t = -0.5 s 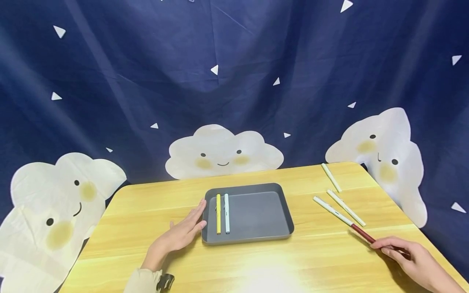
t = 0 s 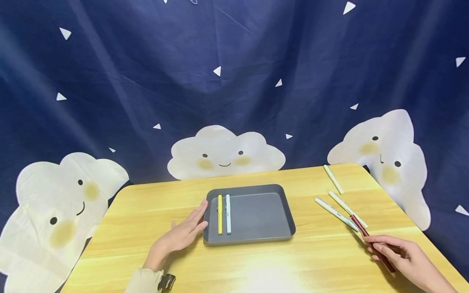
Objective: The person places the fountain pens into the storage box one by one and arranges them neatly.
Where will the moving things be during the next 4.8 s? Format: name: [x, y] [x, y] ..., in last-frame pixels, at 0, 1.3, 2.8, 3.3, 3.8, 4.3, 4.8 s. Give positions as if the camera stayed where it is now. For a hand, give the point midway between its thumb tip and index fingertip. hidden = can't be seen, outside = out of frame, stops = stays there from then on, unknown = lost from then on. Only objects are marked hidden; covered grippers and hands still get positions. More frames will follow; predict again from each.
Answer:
dark red fountain pen: [372, 243] [328, 225] [283, 211] [269, 209] [256, 210] [244, 209] [240, 210]
right hand: [371, 244] [330, 233] [282, 216] [268, 217] [254, 216] [241, 215] [236, 215]

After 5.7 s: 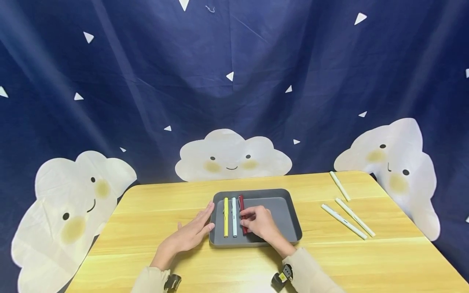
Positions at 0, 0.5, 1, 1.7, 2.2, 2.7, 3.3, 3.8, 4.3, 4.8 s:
right hand: [239, 221] [238, 222] [238, 222] [240, 221] [245, 222] [252, 228] [278, 235] [300, 235] [317, 234] [331, 229]

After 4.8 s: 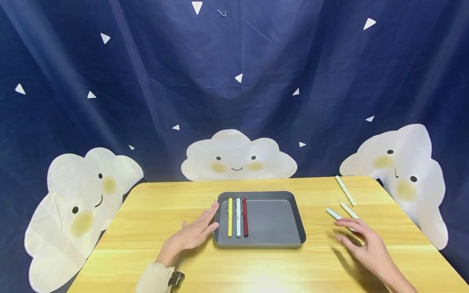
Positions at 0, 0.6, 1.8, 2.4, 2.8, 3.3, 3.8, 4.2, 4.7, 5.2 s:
pale blue fountain pen: [348, 225] [348, 225] [345, 225] [346, 225] [344, 218] [340, 214] [331, 207] [323, 205] [310, 200] [302, 198]
right hand: [336, 232] [340, 227] [343, 229] [345, 226] [343, 222] [337, 219] [329, 214] [322, 212] [309, 207] [300, 205]

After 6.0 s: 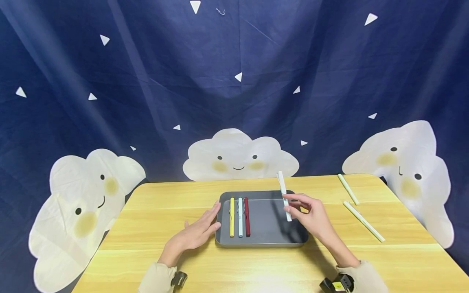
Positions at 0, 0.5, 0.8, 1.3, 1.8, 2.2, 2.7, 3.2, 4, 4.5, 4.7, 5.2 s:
pale blue fountain pen: [285, 197] [274, 197] [269, 199] [264, 207] [259, 212] [258, 215] stops
right hand: [284, 203] [273, 204] [268, 206] [262, 214] [258, 218] [257, 220] [255, 223] [255, 222] [258, 221] [265, 222] [270, 224] [289, 226]

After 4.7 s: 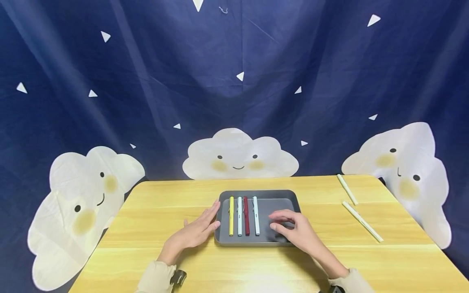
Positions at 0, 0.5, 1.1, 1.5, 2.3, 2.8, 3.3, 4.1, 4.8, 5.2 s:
pale green fountain pen: [363, 221] [363, 221] [363, 221] [363, 221] [363, 221] [363, 221] [362, 221] [360, 225] [359, 217] [359, 212]
right hand: [269, 223] [288, 226] [320, 225] [334, 223] [357, 221] [359, 223] [363, 230] [362, 232] [360, 225] [359, 218]

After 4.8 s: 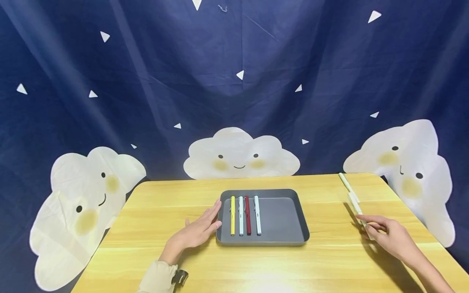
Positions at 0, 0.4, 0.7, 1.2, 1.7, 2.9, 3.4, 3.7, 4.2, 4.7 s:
pale green fountain pen: [361, 216] [361, 211] [359, 208] [354, 205] [349, 200] [322, 188] [310, 186] [304, 189] [292, 196] [283, 204]
right hand: [362, 224] [361, 217] [357, 215] [353, 212] [349, 207] [321, 196] [309, 193] [302, 196] [291, 204] [280, 212]

